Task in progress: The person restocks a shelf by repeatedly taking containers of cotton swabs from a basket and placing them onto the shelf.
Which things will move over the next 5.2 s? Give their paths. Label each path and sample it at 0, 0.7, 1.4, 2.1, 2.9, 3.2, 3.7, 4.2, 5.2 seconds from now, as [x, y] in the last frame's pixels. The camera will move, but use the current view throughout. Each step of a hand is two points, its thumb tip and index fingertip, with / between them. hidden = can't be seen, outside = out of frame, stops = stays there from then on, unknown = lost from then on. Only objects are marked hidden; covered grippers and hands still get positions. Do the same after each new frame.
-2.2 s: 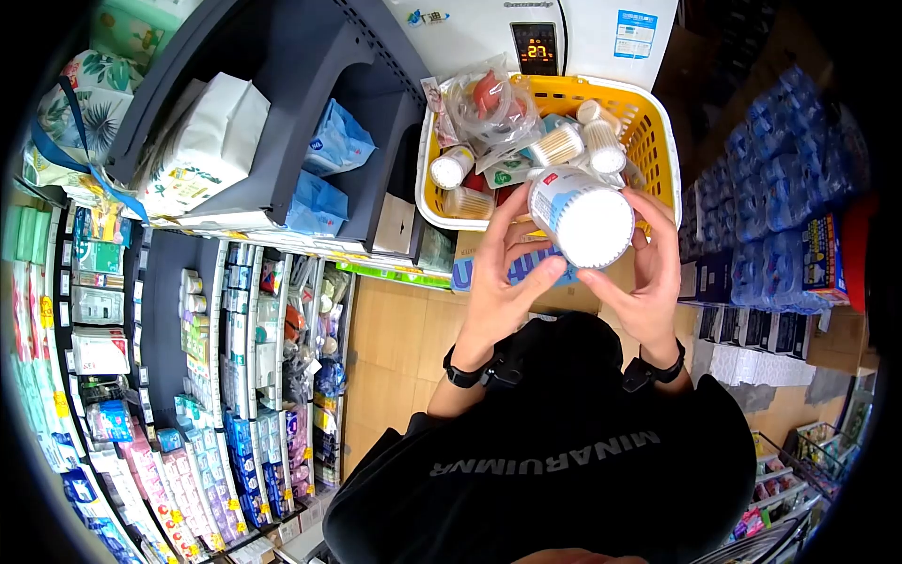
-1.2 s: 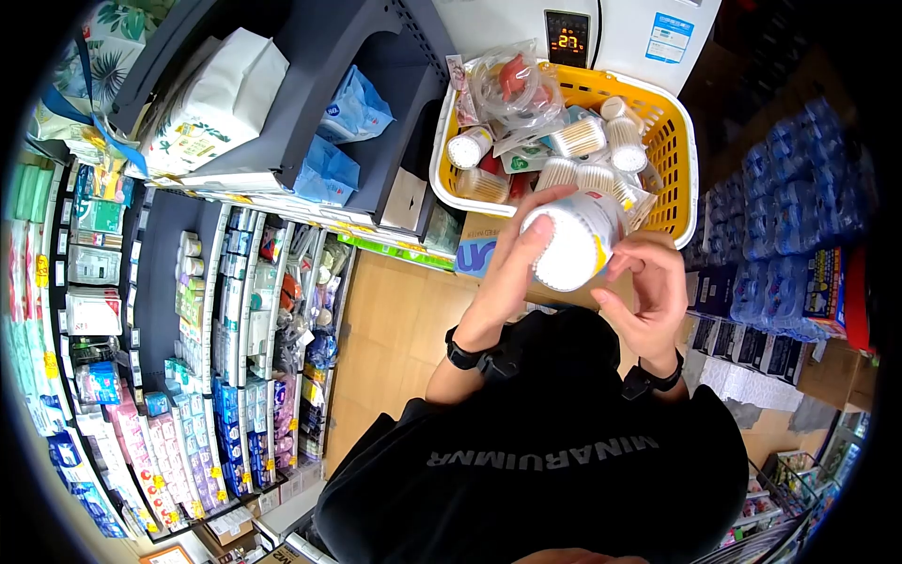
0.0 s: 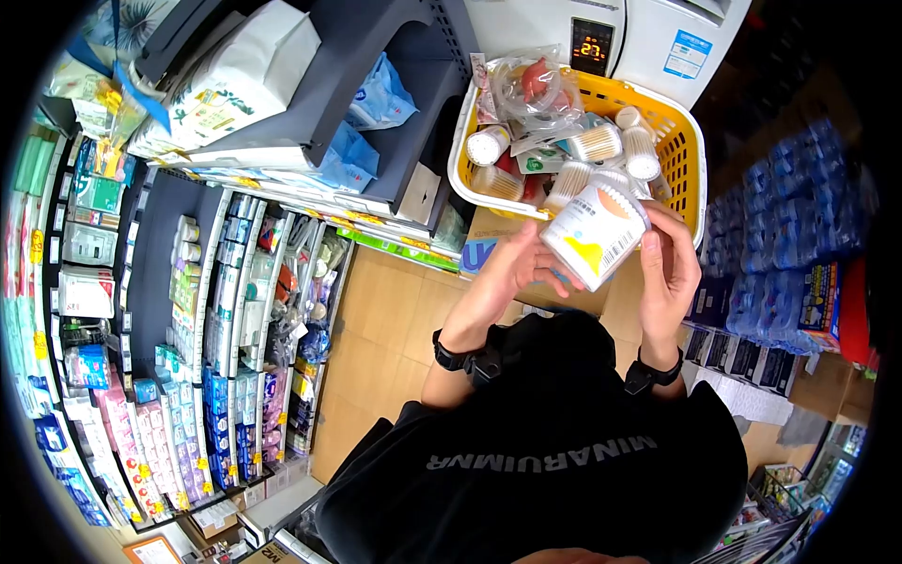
large round cotton swab tub with printed label: [595, 233] [442, 257] [266, 383] [243, 390] [190, 309] [190, 287] [180, 262] [183, 236] [190, 235]
left hand: [522, 218]/[574, 228] [435, 320]/[401, 240] [282, 413]/[244, 385] [255, 415]/[228, 391] [202, 324]/[184, 315] [198, 301]/[183, 294] [187, 273]/[175, 271] [182, 256]/[171, 260] [188, 252]/[180, 248]
right hand: [644, 236]/[643, 209] [481, 280]/[483, 215] [295, 398]/[259, 347] [266, 405]/[237, 360] [199, 324]/[185, 289] [197, 298]/[187, 269] [187, 270]/[176, 250] [187, 243]/[180, 226] [194, 240]/[187, 225]

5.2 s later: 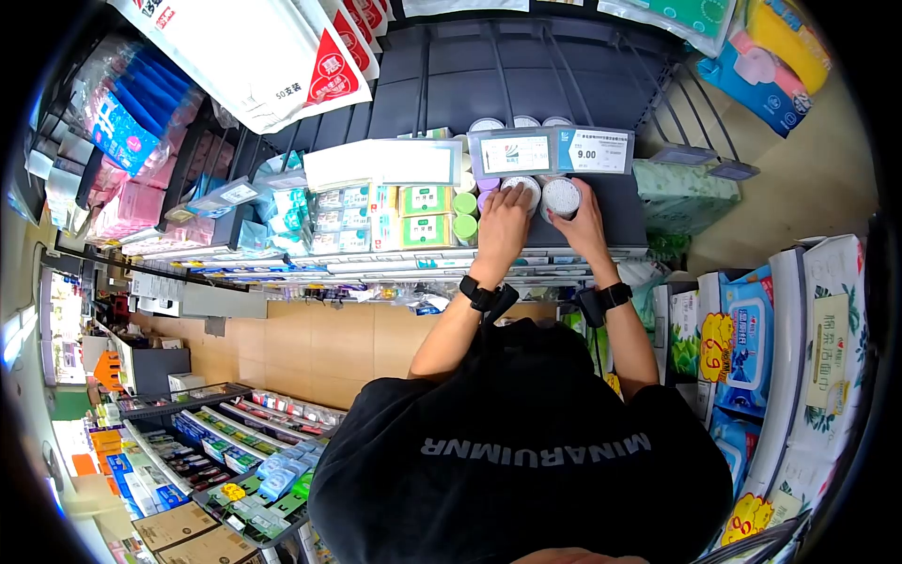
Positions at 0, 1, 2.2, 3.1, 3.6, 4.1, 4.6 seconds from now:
left hand: [527, 215]/[529, 189] [529, 214]/[526, 188] [454, 423]/[455, 397] [452, 554]/[456, 540] outside outside outside
right hand: [551, 212]/[574, 179] [552, 210]/[583, 179] [555, 442]/[581, 411] outside outside outside outside

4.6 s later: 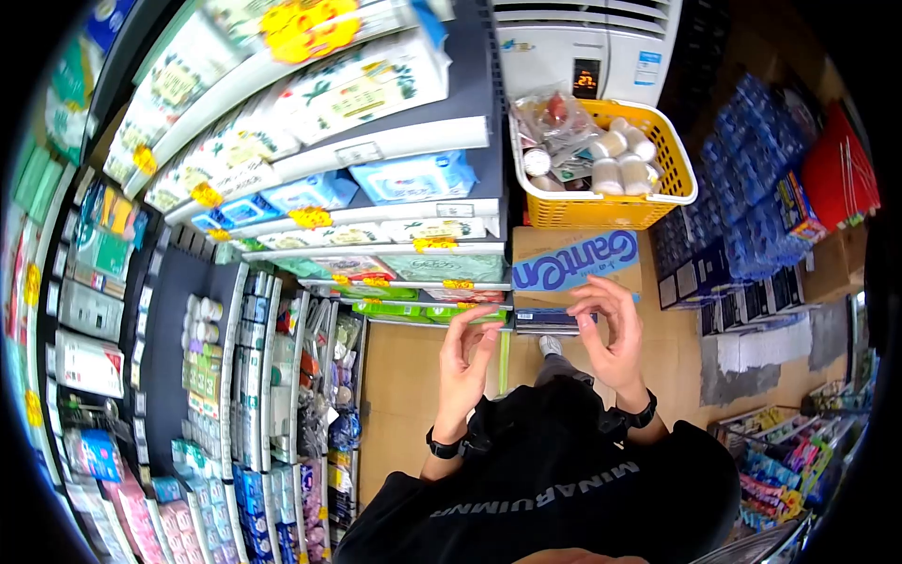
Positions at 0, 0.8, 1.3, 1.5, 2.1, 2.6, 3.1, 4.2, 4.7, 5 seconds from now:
large round cotton swab tub with printed label: [606, 176] [606, 176] [608, 173] [608, 174] [609, 173] [609, 158] [618, 170] [651, 165] stops
left hand: [495, 334]/[490, 310] [604, 194]/[591, 176] [616, 186]/[612, 143] [617, 187]/[619, 145] [613, 186]/[618, 142] [618, 168]/[594, 125] [619, 163]/[595, 149] [647, 180]/[627, 143] [646, 180]/[630, 149] [646, 188]/[636, 157]
right hand: [580, 317]/[591, 277] [655, 205]/[660, 182] [649, 187]/[656, 156] [647, 187]/[651, 149] [653, 178]/[663, 142] [670, 183]/[679, 154] [664, 185]/[668, 164] [676, 164]/[665, 140] [677, 162]/[661, 140] [687, 163]/[663, 138]

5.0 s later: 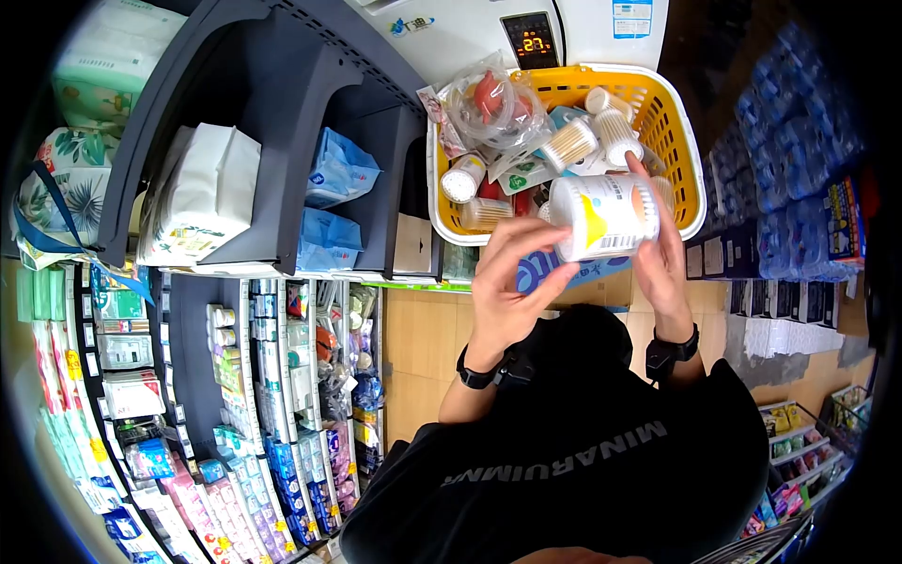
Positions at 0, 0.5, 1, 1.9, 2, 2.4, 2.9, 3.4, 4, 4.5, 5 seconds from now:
large round cotton swab tub with printed label: [605, 216] [592, 234] [574, 218] [568, 210] [568, 208] [575, 209] [560, 226] [463, 285] [336, 409] [313, 472] [302, 460]
left hand: [572, 271]/[554, 225] [594, 294]/[551, 202] [593, 271]/[539, 191] [584, 260]/[520, 190] [581, 259]/[521, 193] [552, 247]/[523, 203] [557, 267]/[501, 204] [489, 330]/[424, 262] [355, 436]/[307, 407] [327, 488]/[294, 475] [314, 478]/[291, 464]
right hand: [651, 243]/[629, 166] [650, 214]/[601, 181] [603, 250]/[616, 173] [601, 238]/[605, 186] [604, 230]/[610, 182] [616, 222]/[615, 177] [601, 252]/[599, 187] [512, 309]/[501, 255] [371, 419]/[330, 376] [340, 476]/[301, 448] [323, 467]/[292, 438]

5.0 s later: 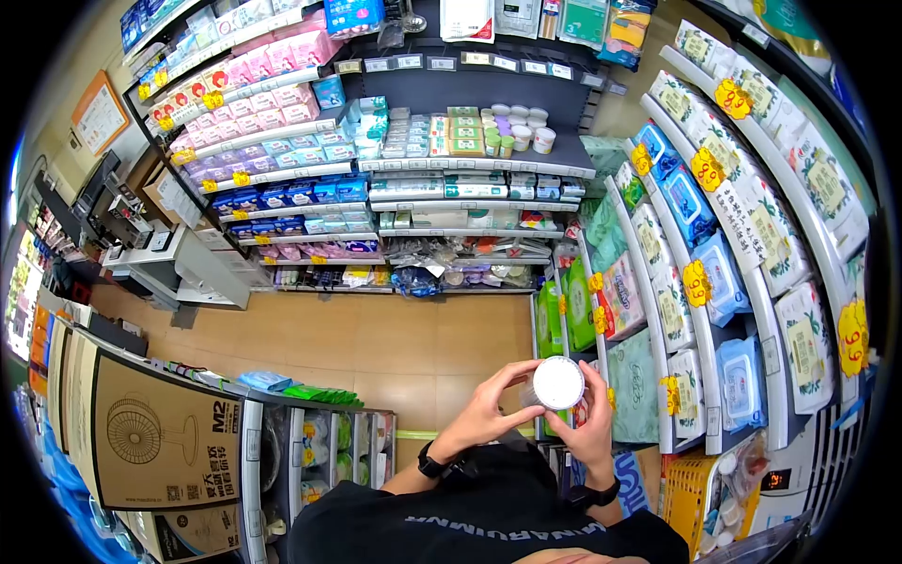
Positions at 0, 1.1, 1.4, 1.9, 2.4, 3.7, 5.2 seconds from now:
large round cotton swab tub with printed label: [555, 385] [569, 234] [570, 211] [555, 151] [541, 143] stops
left hand: [542, 414]/[539, 362] [570, 239]/[558, 210] [566, 212]/[562, 188] [539, 142]/[537, 129] [522, 124]/[524, 117] [527, 137]/[526, 133] [515, 83]/[533, 69]
right hand: [545, 413]/[581, 366] [573, 245]/[586, 210] [571, 219]/[584, 192] [552, 155]/[564, 137] [538, 145]/[550, 131] [540, 139]/[550, 134] [608, 179]/[610, 137]

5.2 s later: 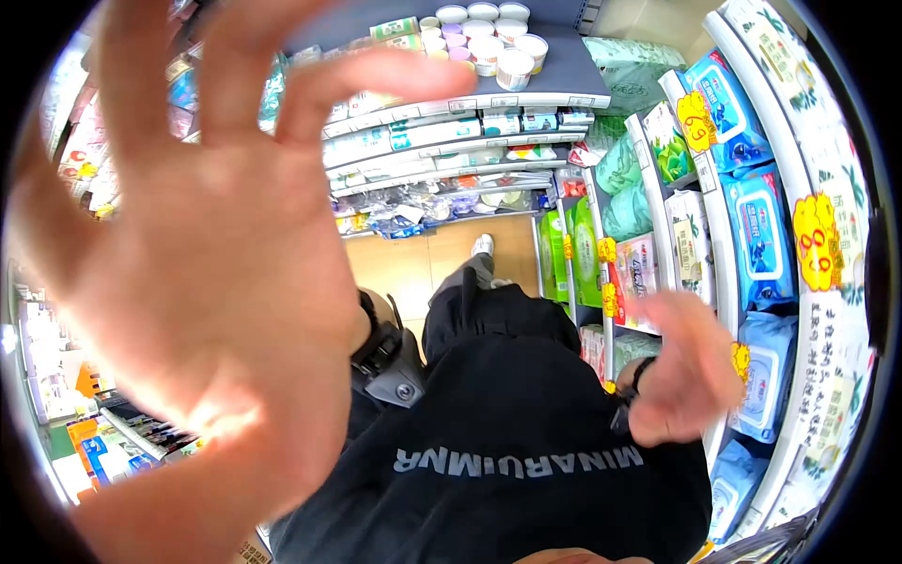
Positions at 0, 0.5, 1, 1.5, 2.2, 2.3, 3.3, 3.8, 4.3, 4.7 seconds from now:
small clear jar of wooden cotton swabs: hidden hidden hidden hidden [666, 560] [666, 560] [666, 560] [667, 561] outside outside
left hand: [203, 347]/[346, 37] outside/[547, 541] outside outside outside outside [665, 563]/[674, 554] outside/[670, 554] outside outside
right hand: [621, 427]/[686, 338] outside outside outside outside outside outside outside outside outside

